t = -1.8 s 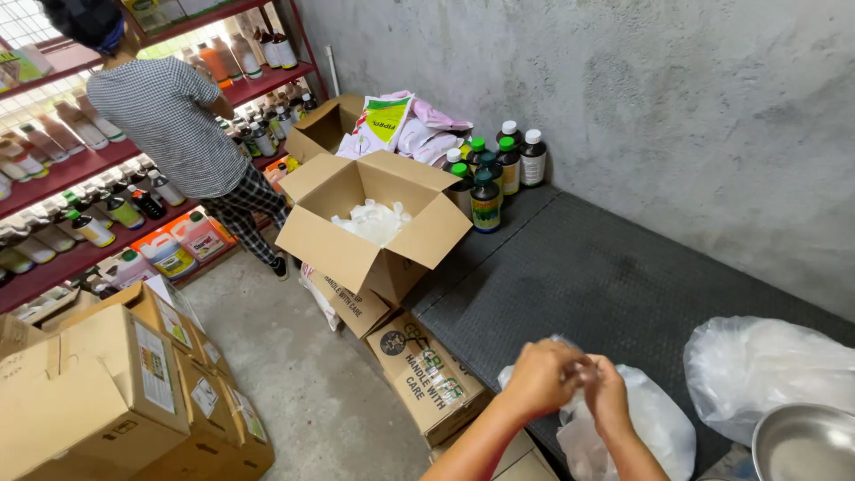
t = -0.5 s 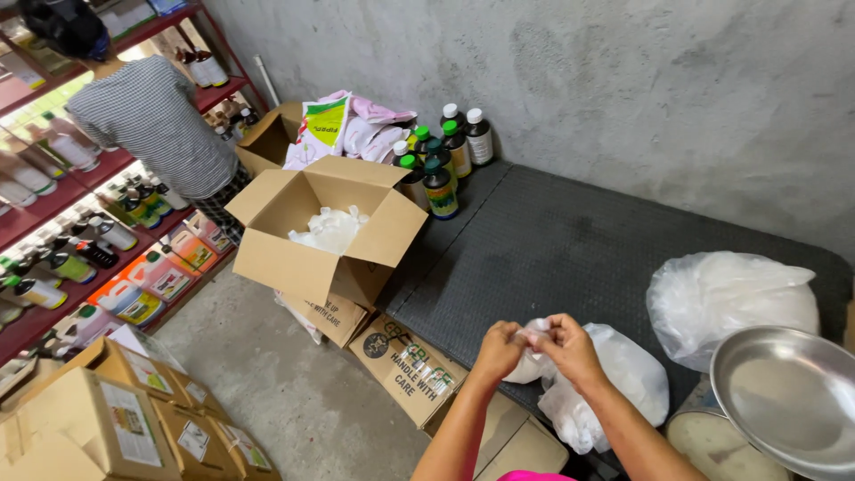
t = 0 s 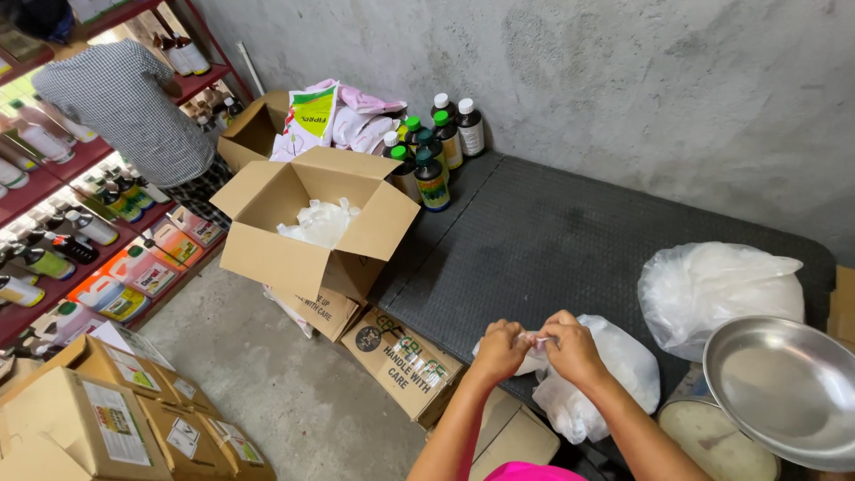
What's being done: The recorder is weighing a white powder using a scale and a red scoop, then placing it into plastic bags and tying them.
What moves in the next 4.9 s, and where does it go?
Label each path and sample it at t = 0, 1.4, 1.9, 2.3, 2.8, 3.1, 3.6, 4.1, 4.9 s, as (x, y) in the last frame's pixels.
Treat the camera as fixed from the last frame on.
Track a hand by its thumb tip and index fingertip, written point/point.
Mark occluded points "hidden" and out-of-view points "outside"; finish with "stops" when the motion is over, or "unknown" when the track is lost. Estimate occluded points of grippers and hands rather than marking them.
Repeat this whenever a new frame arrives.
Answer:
small plastic bag of white powder: (528, 355) (522, 343) (507, 336) (514, 327) (504, 334) (503, 339) (503, 340) (501, 349) (497, 350)
left hand: (529, 337)/(522, 337) (524, 383)/(509, 313) (502, 373)/(504, 326) (504, 365)/(508, 326) (498, 371)/(497, 331) (498, 373)/(496, 337) (500, 375)/(495, 340) (479, 351)/(474, 331) (474, 331)/(473, 327)
right hand: (546, 339)/(540, 336) (525, 375)/(526, 319) (517, 375)/(518, 338) (521, 371)/(522, 335) (511, 378)/(515, 355) (511, 381)/(513, 355) (512, 381)/(515, 357) (508, 360)/(523, 338) (528, 363)/(522, 355)

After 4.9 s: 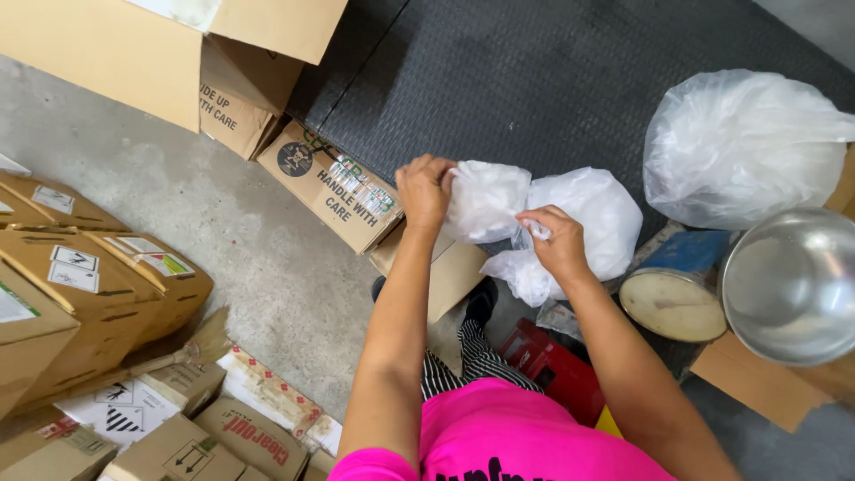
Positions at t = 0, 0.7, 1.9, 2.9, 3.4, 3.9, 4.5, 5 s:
small plastic bag of white powder: (486, 200) (512, 212) (507, 204) (516, 210) (509, 213) stops
left hand: (455, 172)/(454, 167) (508, 198)/(506, 192) (500, 164)/(505, 163) (523, 175)/(518, 174) (523, 186)/(526, 144) (505, 180)/(507, 171) (493, 182)/(501, 168) (499, 178)/(496, 174)
right hand: (526, 219)/(520, 210) (525, 187)/(523, 171) (517, 169)/(510, 158) (523, 162)/(525, 161) (516, 173)/(510, 174) (511, 175)/(509, 172) (505, 171)/(503, 171) (507, 185)/(514, 171)

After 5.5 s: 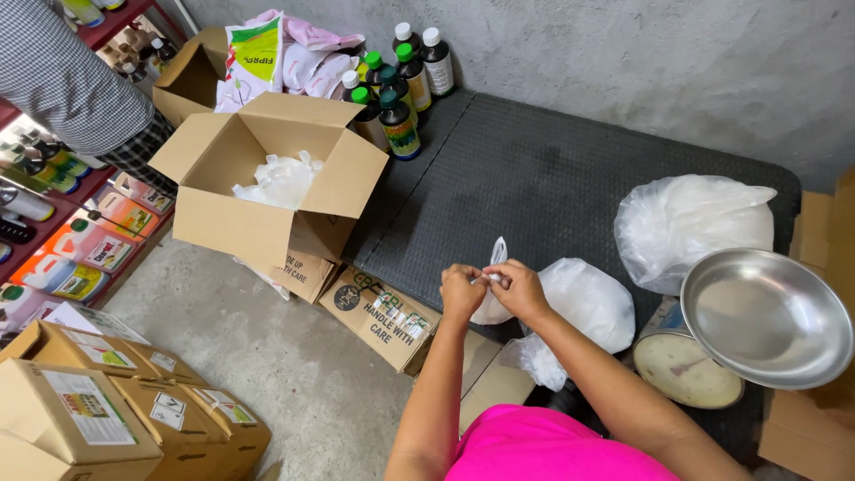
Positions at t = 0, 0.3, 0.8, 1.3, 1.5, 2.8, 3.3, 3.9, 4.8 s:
right hand: (490, 282)/(485, 271) (492, 277)/(489, 270) (495, 276)/(492, 273) (495, 278)/(496, 272) (497, 278)/(496, 273) (494, 287)/(495, 281) (496, 286)/(501, 281) (499, 288)/(505, 287) (494, 294)/(488, 274)

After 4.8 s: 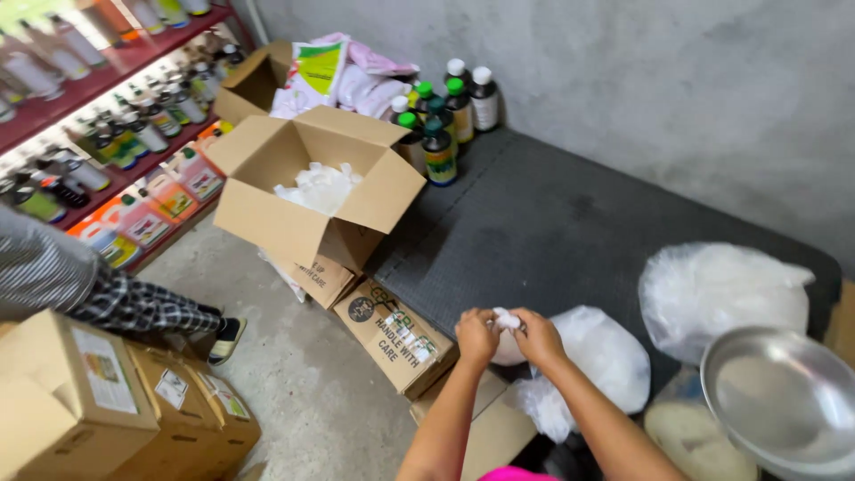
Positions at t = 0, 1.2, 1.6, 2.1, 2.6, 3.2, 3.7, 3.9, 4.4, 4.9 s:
small plastic bag of white powder: (508, 342) (277, 407) (292, 352) (304, 255) (313, 183) (335, 203) (348, 206) stops
left hand: (502, 328)/(495, 316) (241, 399)/(234, 394) (251, 343)/(245, 339) (263, 231)/(257, 224) (282, 154)/(275, 149) (315, 182)/(312, 176) (330, 204)/(330, 171) (353, 231)/(358, 201) (431, 321)/(449, 298) (436, 310)/(456, 290)
right hand: (512, 331)/(509, 311) (277, 387)/(277, 384) (285, 332)/(285, 330) (303, 232)/(302, 227) (311, 155)/(312, 152) (337, 185)/(335, 179) (327, 201)/(336, 176) (351, 231)/(369, 206) (431, 323)/(452, 302) (435, 313)/(458, 296)

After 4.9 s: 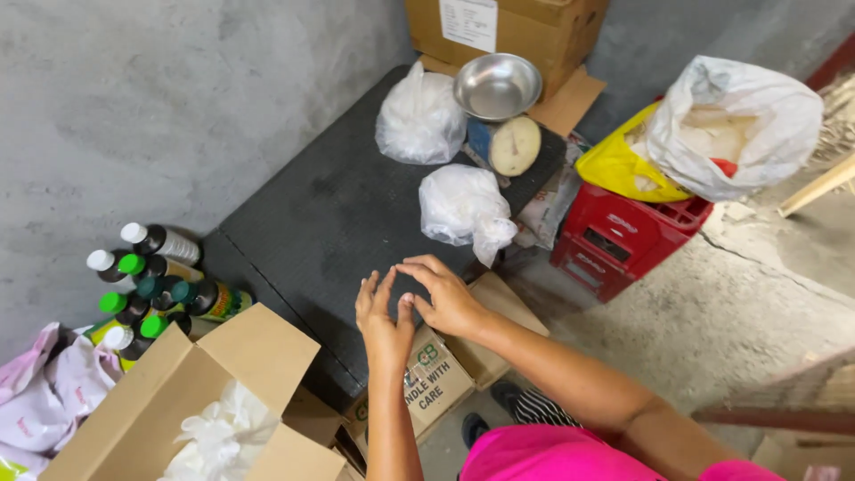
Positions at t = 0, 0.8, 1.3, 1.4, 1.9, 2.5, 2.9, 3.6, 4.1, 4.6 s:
empty translucent plastic bag: (493, 237) (493, 237) (493, 237) (493, 237) (493, 237) (465, 243) (460, 240) (456, 193) (448, 184) (432, 199)
left hand: (408, 298)/(393, 272) (452, 261)/(442, 234) (526, 211)/(516, 185) (531, 208)/(520, 182) (527, 190)/(516, 165) (470, 256)/(461, 248) (464, 262)/(452, 252) (457, 185)/(443, 171) (461, 176)/(445, 156) (435, 191)/(394, 181)
right hand: (412, 295)/(401, 265) (458, 261)/(450, 230) (533, 209)/(526, 179) (539, 203)/(531, 174) (535, 188)/(530, 158) (480, 237)/(467, 215) (477, 227)/(460, 206) (473, 211)/(458, 179) (462, 209)/(459, 194) (469, 195)/(470, 187)

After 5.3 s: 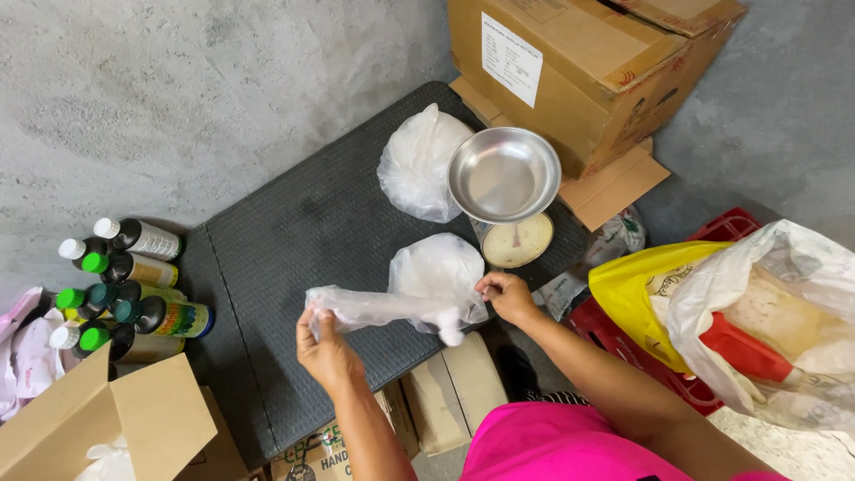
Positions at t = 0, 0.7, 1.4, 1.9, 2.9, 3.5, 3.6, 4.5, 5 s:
empty translucent plastic bag: (385, 309) (396, 297) (424, 295) (437, 299) (431, 305) (432, 311) (435, 304) (431, 260) (497, 121)
left hand: (327, 311)/(318, 304) (428, 304)/(426, 285) (387, 304)/(389, 303) (420, 327)/(414, 316) (404, 324)/(405, 315) (389, 314)/(393, 305) (402, 320)/(401, 311) (420, 260)/(392, 240) (450, 201)/(474, 165)
right hand: (484, 290)/(477, 288) (441, 284)/(443, 288) (450, 275)/(443, 268) (473, 253)/(463, 258) (456, 269)/(450, 267) (465, 283)/(457, 281) (471, 269)/(462, 266) (474, 261)/(460, 252) (516, 162)/(519, 109)

